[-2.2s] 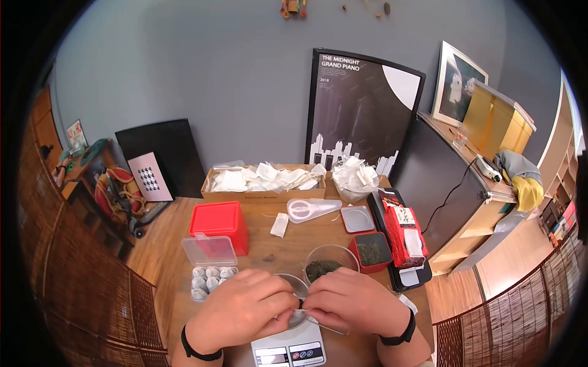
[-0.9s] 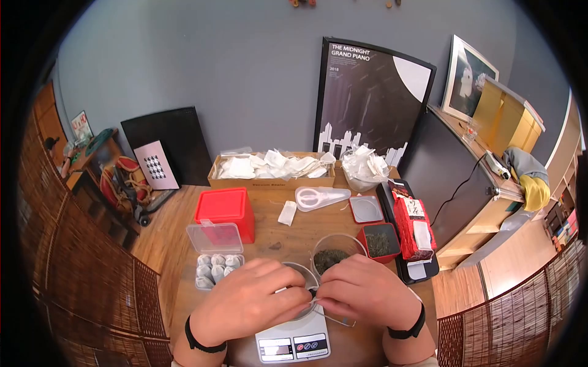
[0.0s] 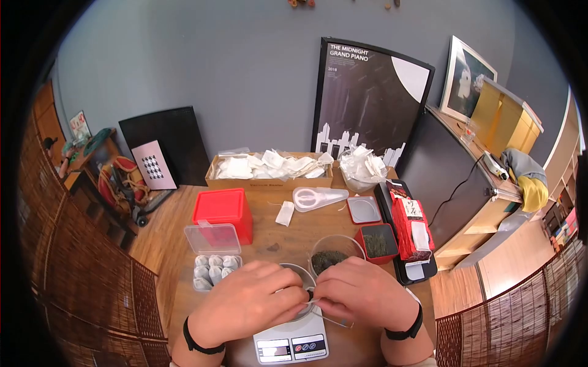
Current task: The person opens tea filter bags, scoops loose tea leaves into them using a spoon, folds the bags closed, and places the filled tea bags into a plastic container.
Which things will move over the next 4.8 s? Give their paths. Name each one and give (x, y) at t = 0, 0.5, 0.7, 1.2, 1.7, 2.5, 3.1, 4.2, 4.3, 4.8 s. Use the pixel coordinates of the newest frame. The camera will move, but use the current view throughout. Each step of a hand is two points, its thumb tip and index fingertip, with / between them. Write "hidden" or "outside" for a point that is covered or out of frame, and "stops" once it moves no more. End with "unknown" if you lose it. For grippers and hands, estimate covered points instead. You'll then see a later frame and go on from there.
left hand: (298, 310)/(297, 301) (303, 309)/(299, 301) (298, 302)/(298, 294) (294, 295)/(298, 285) (295, 294)/(299, 287) (310, 313)/(308, 283) (310, 305)/(301, 285) (307, 302)/(299, 280) stops

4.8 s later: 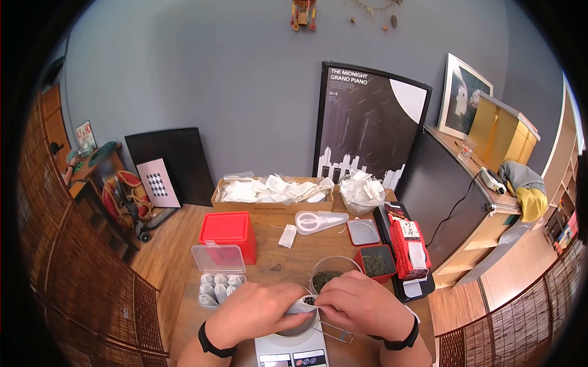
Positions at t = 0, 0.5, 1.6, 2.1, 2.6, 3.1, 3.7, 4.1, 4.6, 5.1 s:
white drawstring tea filter bag: (304, 306) (308, 300) (312, 296) (312, 297) (307, 298) (309, 297) (303, 294) (302, 294) (304, 296) (306, 297)
left hand: (308, 316)/(301, 297) (310, 309)/(303, 291) (305, 306)/(302, 287) (310, 307)/(302, 290) (311, 310)/(303, 291) (309, 307)/(307, 288) (302, 305)/(301, 285) (310, 305)/(306, 286) (311, 309)/(306, 287) (312, 309)/(309, 290)
right hand: (323, 311)/(318, 304) (329, 305)/(323, 295) (332, 300)/(332, 293) (330, 304)/(324, 294) (323, 309)/(312, 298) (326, 307)/(321, 296) (378, 317)/(395, 300) (433, 343)/(428, 264) (400, 323)/(392, 280) (407, 338)/(400, 321)

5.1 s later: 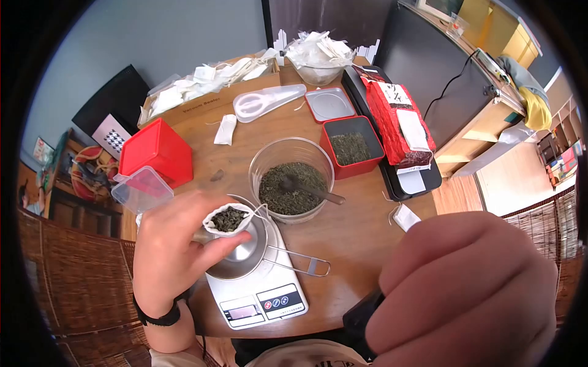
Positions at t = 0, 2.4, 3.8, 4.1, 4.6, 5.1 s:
white drawstring tea filter bag: (227, 221) (224, 218) (201, 222) (198, 222) (205, 230) (206, 231)
left hand: (243, 239)/(227, 209) (231, 239)/(212, 203) (216, 242)/(203, 202) (207, 236)/(198, 205) (201, 230)/(194, 214) (212, 237)/(199, 216)
right hand: outside/(398, 312) (426, 355)/(428, 348) (227, 231)/(213, 217) (226, 226)/(213, 211) (225, 220)/(221, 199) (224, 226)/(222, 212)

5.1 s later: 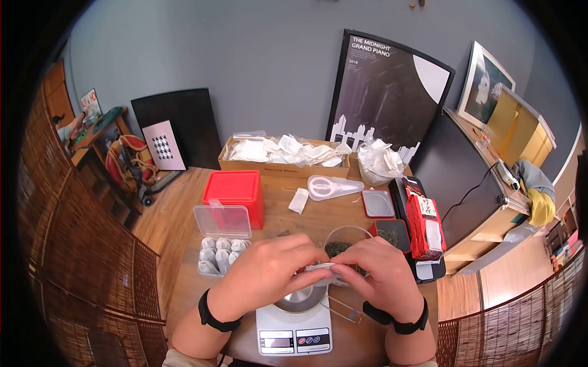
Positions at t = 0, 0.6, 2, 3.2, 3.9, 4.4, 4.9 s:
white drawstring tea filter bag: (321, 271) (322, 272) hidden hidden hidden (213, 268) hidden
left hand: (324, 275)/(320, 261) (329, 277)/(321, 263) (324, 281)/(320, 275) (262, 316)/(264, 308) (214, 303)/(211, 298) (210, 258)/(208, 252) (226, 267)/(226, 262)
right hand: (334, 271)/(338, 263) (333, 273)/(338, 267) (351, 280)/(355, 274) (298, 331)/(310, 324) (309, 335)/(319, 316) (321, 328)/(331, 313) (320, 327)/(324, 311)

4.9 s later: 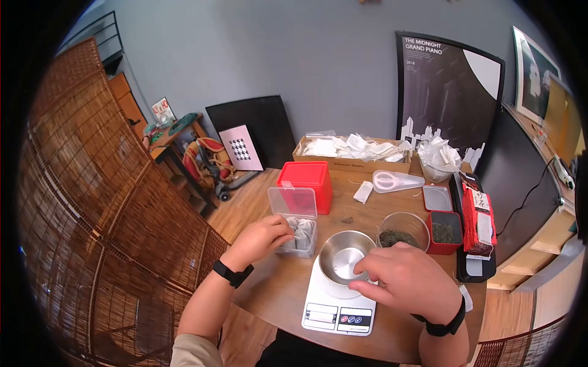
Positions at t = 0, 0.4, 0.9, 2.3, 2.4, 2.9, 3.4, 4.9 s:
left hand: (289, 239)/(290, 235) (288, 241)/(288, 237) (287, 245)/(287, 240) (292, 249)/(297, 239) (291, 249)/(295, 240) (292, 245)/(297, 236) (293, 247)/(302, 225) (290, 254)/(300, 238)

